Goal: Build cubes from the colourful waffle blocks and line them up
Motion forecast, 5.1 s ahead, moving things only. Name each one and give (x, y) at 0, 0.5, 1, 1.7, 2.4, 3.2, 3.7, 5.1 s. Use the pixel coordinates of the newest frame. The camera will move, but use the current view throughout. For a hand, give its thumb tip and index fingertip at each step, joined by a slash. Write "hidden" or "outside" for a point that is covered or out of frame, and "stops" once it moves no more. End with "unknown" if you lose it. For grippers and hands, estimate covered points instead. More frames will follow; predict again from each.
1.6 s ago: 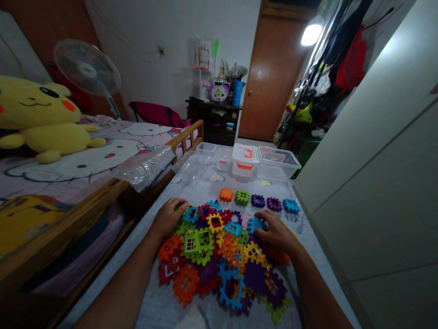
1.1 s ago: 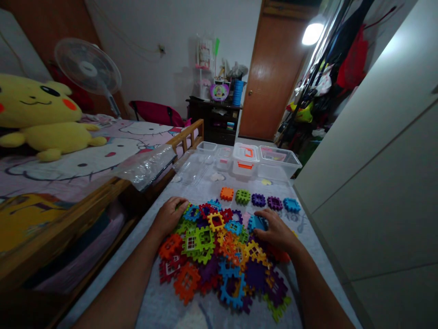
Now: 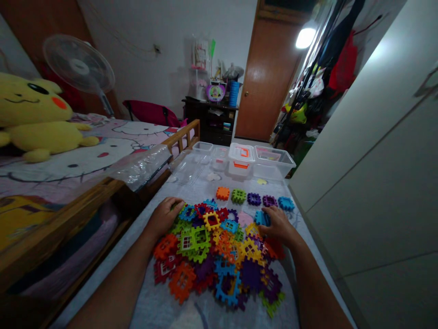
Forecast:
light blue waffle block: (261, 218) (263, 218) (263, 218) (285, 206) (285, 201) stops
yellow waffle block: (253, 230) (253, 230) (253, 230) (253, 230) (253, 230) (252, 229) (262, 217) (258, 223)
yellow waffle block: (286, 231) (286, 231) (286, 231) (286, 231) (286, 231) (286, 231) hidden (277, 227)
right hand: (262, 226)/(261, 210) (264, 227)/(262, 212) (264, 226)/(262, 213) (283, 214)/(281, 201) (289, 209)/(283, 195) (259, 227)/(253, 224) (269, 218)/(267, 216) (276, 229)/(277, 227)

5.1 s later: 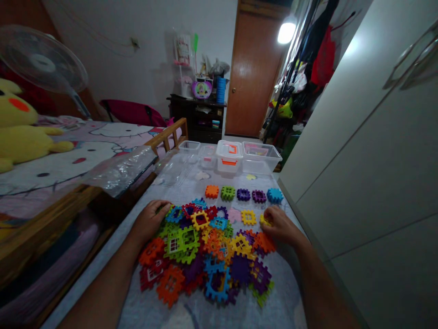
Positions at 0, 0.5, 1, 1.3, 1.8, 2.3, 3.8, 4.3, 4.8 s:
yellow waffle block: (248, 218) (248, 218) (248, 218) (247, 218) (247, 217) (209, 189) (193, 192) stops
yellow waffle block: (265, 220) (266, 218) (248, 216) (247, 216) (248, 215) (208, 187) (193, 191) stops
left hand: (171, 205)/(172, 206) (171, 205)/(172, 207) (171, 204)/(172, 206) (171, 204)/(172, 206) (170, 204)/(172, 206) (170, 204)/(173, 206) (170, 204)/(173, 206) (176, 209)/(180, 200) (181, 220)/(187, 216)
right hand: (265, 222)/(266, 220) (263, 225)/(261, 214) (250, 225)/(245, 211) (249, 224)/(244, 210) (252, 224)/(246, 212) (208, 197)/(210, 184) (209, 193)/(207, 183) (222, 216)/(206, 211) (224, 215)/(217, 218)

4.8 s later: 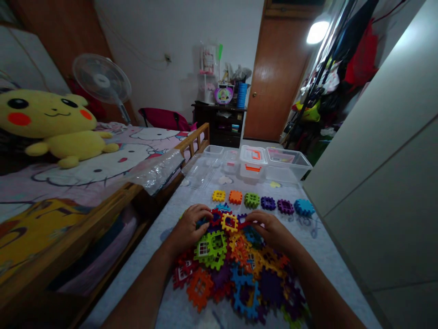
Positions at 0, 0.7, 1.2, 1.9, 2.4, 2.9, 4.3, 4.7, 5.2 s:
red waffle block: hidden (203, 219) (201, 209) (201, 213) (204, 216) (201, 219) (231, 222) (234, 221) (236, 218)
red waffle block: hidden (251, 227) (254, 231) (249, 228) (251, 228) (250, 221) (235, 220) (236, 221) (237, 218)
left hand: (209, 224)/(214, 220) (204, 211)/(207, 213) (201, 208)/(203, 203) (199, 212)/(202, 202) (192, 228)/(207, 206) (197, 231)/(208, 207) (232, 235)/(234, 212) (234, 236)/(234, 213) (238, 233)/(238, 208)
right hand: (251, 224)/(244, 226) (253, 227)/(250, 218) (250, 239)/(247, 220) (252, 226)/(250, 220) (256, 238)/(248, 220) (252, 232)/(246, 213) (241, 232)/(241, 207) (243, 231)/(244, 206) (247, 229)/(248, 206)

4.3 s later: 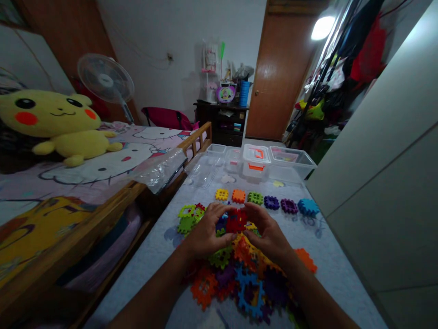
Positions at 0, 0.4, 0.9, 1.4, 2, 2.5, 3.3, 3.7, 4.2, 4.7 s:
red waffle block: (235, 221) (238, 221) (240, 217) (238, 220) (203, 192) stops
red waffle block: (239, 219) (239, 221) (241, 217) (239, 220) (203, 191) (207, 194) stops
left hand: (236, 235)/(237, 211) (237, 236)/(238, 212) (241, 233)/(242, 207) (239, 233)/(244, 211) (201, 199)/(202, 192) (204, 201)/(206, 192) (200, 198)/(204, 189) (205, 211)/(204, 210) (205, 217)/(203, 214) (199, 218)/(199, 219)
right hand: (244, 231)/(245, 206) (247, 231)/(247, 205) (250, 228)/(252, 205) (246, 232)/(246, 209) (263, 215)/(263, 201) (262, 216)/(260, 204) (263, 215)/(261, 205) (250, 235)/(244, 221) (250, 239)/(242, 227) (256, 236)/(253, 241)

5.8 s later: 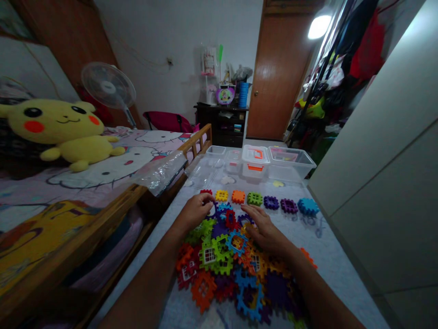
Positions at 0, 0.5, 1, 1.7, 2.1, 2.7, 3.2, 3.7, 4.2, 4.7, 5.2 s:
dark purple waffle block: hidden hidden (211, 214) (211, 214) (211, 212) (225, 220) (251, 218) (249, 214) (241, 214) (234, 220) (232, 224)
left hand: (213, 205)/(216, 204) (215, 209)/(219, 203) (207, 208)/(209, 203) (205, 209)/(208, 205) (211, 210)/(215, 206) (220, 219)/(226, 217) (223, 220)/(223, 209) (217, 216)/(224, 216) (222, 221)/(229, 212) (226, 227)/(230, 206) (216, 212)/(220, 204)
right hand: (250, 227)/(241, 208) (244, 225)/(232, 214) (260, 220)/(255, 221) (255, 232)/(250, 225) (254, 228)/(249, 220) (229, 232)/(225, 204) (252, 226)/(244, 206) (249, 223)/(243, 206) (242, 224)/(236, 205) (238, 231)/(227, 211) (238, 234)/(226, 213)

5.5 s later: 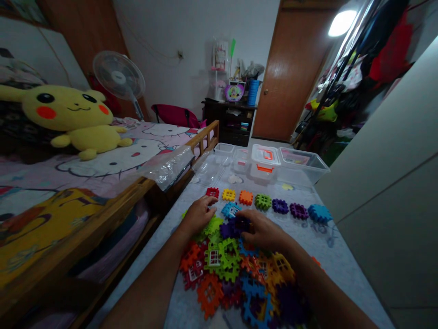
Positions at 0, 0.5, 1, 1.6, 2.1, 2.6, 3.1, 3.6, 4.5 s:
dark purple waffle block: (241, 225) (238, 228) (243, 224) (285, 223) (294, 228) (293, 228) (295, 213) (280, 203) (282, 204)
left hand: (216, 209)/(220, 203) (217, 211)/(222, 205) (223, 213)/(229, 208) (223, 214)/(228, 210) (224, 215)/(228, 211) (223, 215)/(227, 210) (224, 215)/(227, 211) (224, 215)/(228, 211) (221, 218)/(231, 217)
right hand: (246, 234)/(235, 217) (241, 240)/(233, 225) (243, 236)/(238, 220) (281, 234)/(278, 220) (292, 237)/(285, 219) (291, 239)/(285, 220) (291, 221)/(288, 206) (281, 210)/(278, 199) (242, 230)/(235, 214)

